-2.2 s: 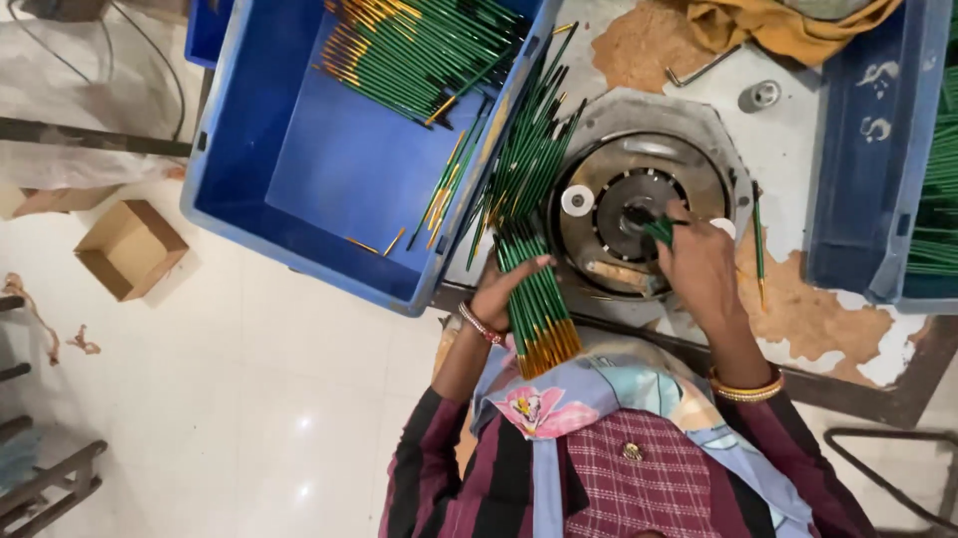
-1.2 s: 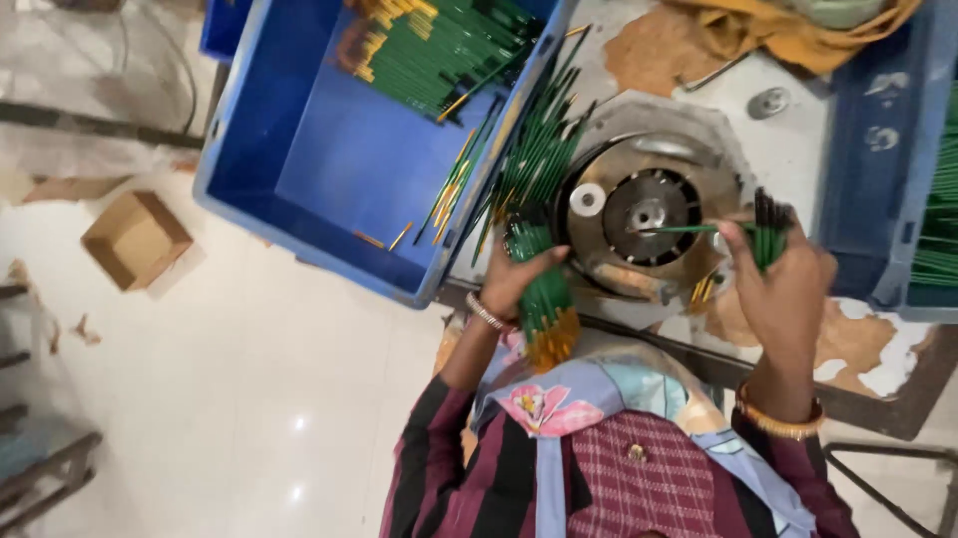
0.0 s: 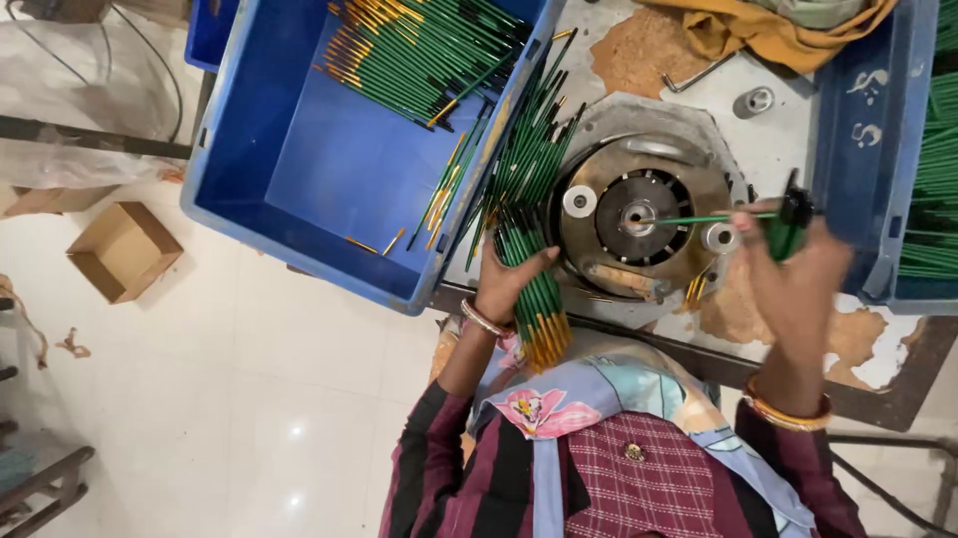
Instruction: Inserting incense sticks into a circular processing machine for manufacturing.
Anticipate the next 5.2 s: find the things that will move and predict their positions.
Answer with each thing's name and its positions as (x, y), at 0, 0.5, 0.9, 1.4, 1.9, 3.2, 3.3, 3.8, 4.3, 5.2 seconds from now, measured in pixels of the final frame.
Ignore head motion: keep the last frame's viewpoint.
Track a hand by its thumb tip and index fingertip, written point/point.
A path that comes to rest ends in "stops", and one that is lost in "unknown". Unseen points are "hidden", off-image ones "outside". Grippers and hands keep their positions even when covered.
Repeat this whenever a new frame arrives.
large bundle of green gold-tipped sticks: (533, 288) (531, 308) (547, 302) (538, 298) (534, 299) (531, 311) (534, 305) (533, 309) (531, 307) (540, 306)
small bundle of green gold-tipped sticks: (784, 229) (651, 236) (647, 261) (708, 242) (656, 233) (647, 248) (625, 299) (780, 267) (654, 235) (759, 269)
left hand: (558, 268)/(547, 255) (541, 270)/(541, 258) (575, 292)/(564, 256) (547, 260)/(549, 254) (549, 280)/(544, 263) (546, 287)/(546, 268) (555, 285)/(551, 263) (543, 271)/(547, 262) (541, 277)/(542, 266) (549, 265)/(552, 257)
right hand: (725, 234)/(737, 229) (651, 243)/(657, 212) (624, 271)/(635, 252) (699, 245)/(707, 229) (649, 245)/(656, 222) (646, 266)/(647, 250) (638, 284)/(633, 255) (733, 242)/(755, 240) (650, 244)/(655, 217) (709, 248)/(729, 238)

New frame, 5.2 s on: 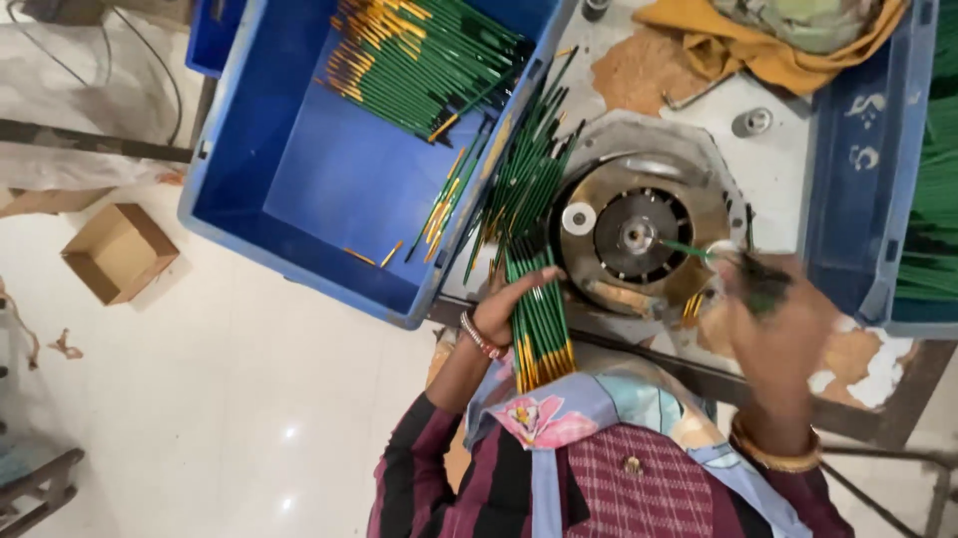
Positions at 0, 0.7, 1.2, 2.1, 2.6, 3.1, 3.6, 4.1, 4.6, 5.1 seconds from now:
large bundle of green gold-tipped sticks: (539, 317) (542, 294) (542, 288) (546, 313) (531, 312) (528, 315) (571, 320) (523, 327) (501, 326) (526, 327)
small bundle of green gold-tipped sticks: (760, 284) (669, 232) (715, 254) (642, 271) (681, 256) (676, 258) (666, 282) (667, 278) (685, 278) (789, 253)
left hand: (549, 276)/(552, 267) (569, 286)/(546, 244) (574, 278)/(560, 246) (578, 304)/(569, 276) (534, 286)/(543, 274) (545, 295)/(544, 278) (597, 318)/(603, 293) (546, 305)/(543, 286) (518, 302)/(514, 287) (530, 295)/(533, 274)
right hand: (710, 261)/(730, 251) (660, 236)/(677, 226) (654, 266)/(689, 258) (617, 275)/(632, 252) (679, 255)/(695, 236) (657, 259)/(668, 235) (646, 261)/(637, 248) (649, 246)/(637, 237) (666, 252)/(658, 241) (773, 254)/(796, 228)

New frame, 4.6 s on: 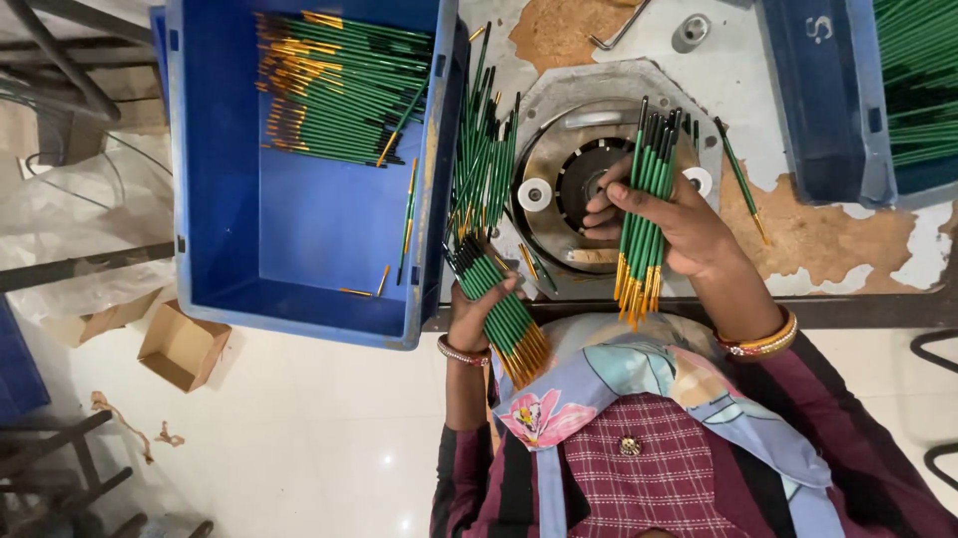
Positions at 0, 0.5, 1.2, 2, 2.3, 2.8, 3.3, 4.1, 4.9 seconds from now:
large bundle of green gold-tipped sticks: (498, 311) (520, 306) (540, 287) (509, 297) (520, 295) (511, 296) (505, 294) (518, 291) (515, 293)
small bundle of green gold-tipped sticks: (648, 212) (753, 151) (599, 247) (600, 187) (612, 193) (558, 268) (643, 197) (592, 233) (613, 205)
left hand: (508, 284)/(501, 270) (514, 274)/(513, 253) (563, 277)/(556, 253) (513, 274)/(510, 259) (536, 284)/(526, 253) (537, 295)/(531, 267) (506, 265)/(502, 253) (542, 287)/(538, 264) (531, 277)/(526, 260)
right hand: (619, 192)/(611, 184) (736, 158)/(752, 123) (584, 258)/(588, 244) (591, 186)/(582, 179) (596, 192)/(590, 188) (553, 266)/(557, 249) (634, 200)/(635, 187) (585, 219)/(581, 204) (607, 209)/(596, 194)

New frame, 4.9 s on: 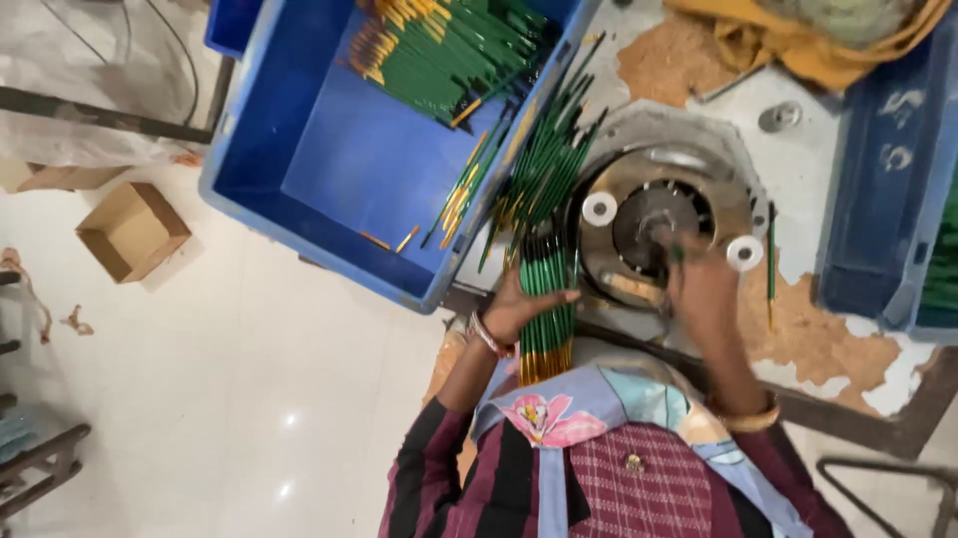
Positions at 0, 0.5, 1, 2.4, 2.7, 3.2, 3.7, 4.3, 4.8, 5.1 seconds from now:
large bundle of green gold-tipped sticks: (546, 308) (545, 304) (543, 307) (557, 313) (546, 308) (543, 313) (551, 314) (541, 311) (570, 309) (589, 322)
small bundle of green gold-tipped sticks: (677, 257) (794, 286) (677, 240) (648, 280) (786, 287) (674, 252) (671, 294) (673, 246) (698, 276) (679, 279)
left hand: (570, 297)/(569, 279) (577, 287)/(577, 271) (564, 293)/(564, 279) (588, 309)/(581, 287) (571, 284)/(568, 275) (560, 297)/(560, 282) (580, 314)/(580, 292) (555, 286)/(554, 272) (590, 311)/(591, 290) (618, 324)/(623, 305)
right hand: (669, 258)/(664, 240) (717, 269)/(709, 262) (668, 256)/(663, 226) (650, 273)/(655, 258) (743, 267)/(740, 255) (671, 263)/(666, 233) (662, 296)/(667, 287) (677, 256)/(684, 232) (681, 259)/(660, 257) (671, 253)/(654, 247)

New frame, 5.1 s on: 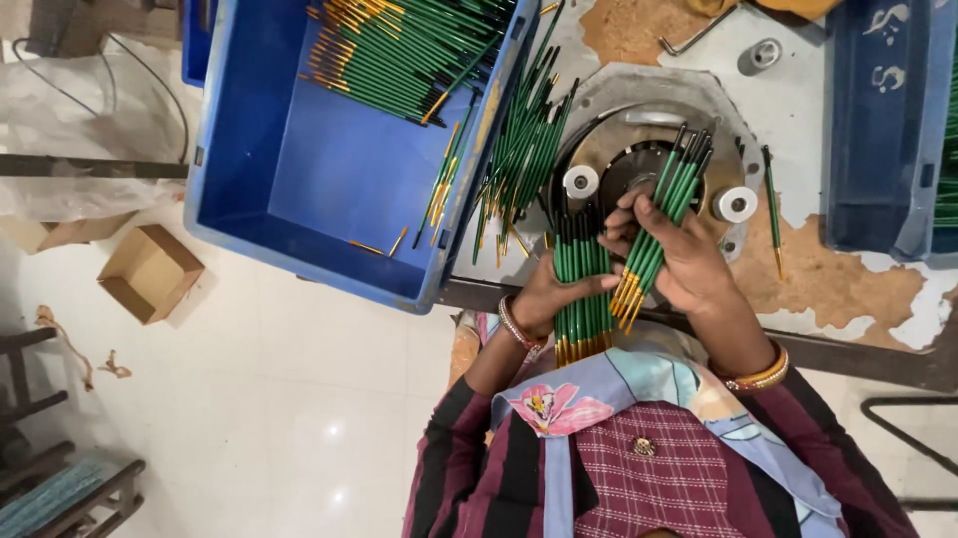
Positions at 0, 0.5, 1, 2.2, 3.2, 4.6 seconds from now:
large bundle of green gold-tipped sticks: (579, 287) (557, 293) (537, 277) (532, 276) (533, 274) (541, 265)
small bundle of green gold-tipped sticks: (660, 229) (634, 248) (683, 194) (696, 192) (682, 223) (676, 184)
left hand: (608, 284)/(611, 264) (582, 287)/(579, 270) (545, 258)/(549, 249) (541, 256)/(543, 242) (557, 268)/(556, 249) (556, 244)/(557, 237)
right hand: (647, 203)/(631, 200) (621, 247)/(617, 226) (699, 211)/(708, 190) (690, 205)/(701, 196) (655, 223)/(660, 209) (680, 202)/(701, 194)

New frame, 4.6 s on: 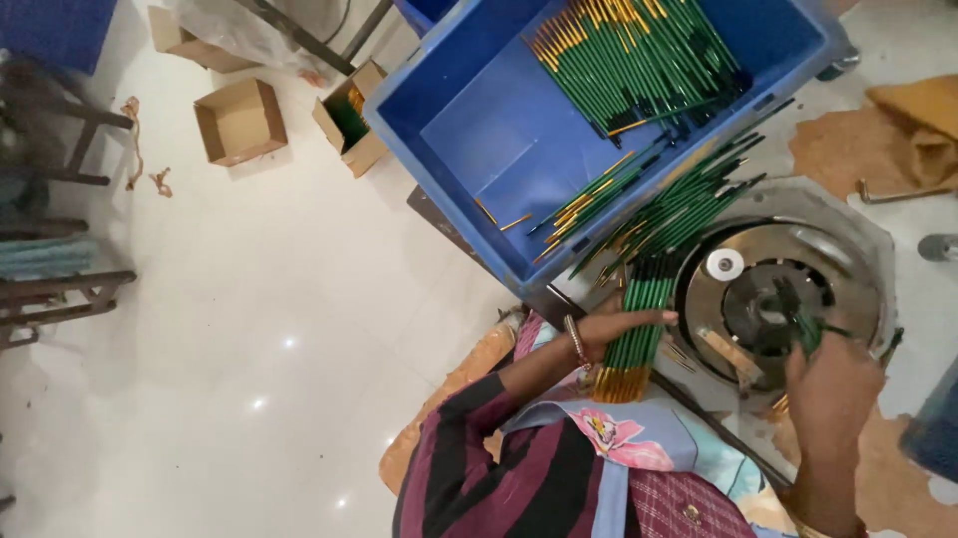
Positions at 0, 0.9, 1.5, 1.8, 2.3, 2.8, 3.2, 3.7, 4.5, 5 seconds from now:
large bundle of green gold-tipped sticks: (638, 329) (642, 342) (617, 342) (629, 343) (630, 348) (628, 331) (640, 343) (627, 331) (640, 346) (624, 336)
small bundle of green gold-tipped sticks: (807, 329) (822, 380) (779, 333) (814, 344) (924, 411) (791, 323) (804, 366) (788, 336) (787, 391) (786, 327)
left hand: (667, 319)/(666, 312) (671, 352)/(677, 334) (641, 323)/(644, 314) (656, 346)/(660, 328) (663, 333)/(670, 315) (648, 322)/(653, 315) (668, 360)/(674, 342) (650, 323)/(655, 317) (671, 355)/(679, 333) (648, 327)/(650, 314)
right hand: (802, 346)/(827, 351) (773, 365)/(792, 371) (774, 340)/(793, 315) (802, 328)/(825, 315) (871, 367)/(873, 365) (782, 335)/(792, 302) (787, 344)/(789, 340) (777, 347)/(802, 319) (760, 377)/(758, 366) (777, 339)/(795, 308)

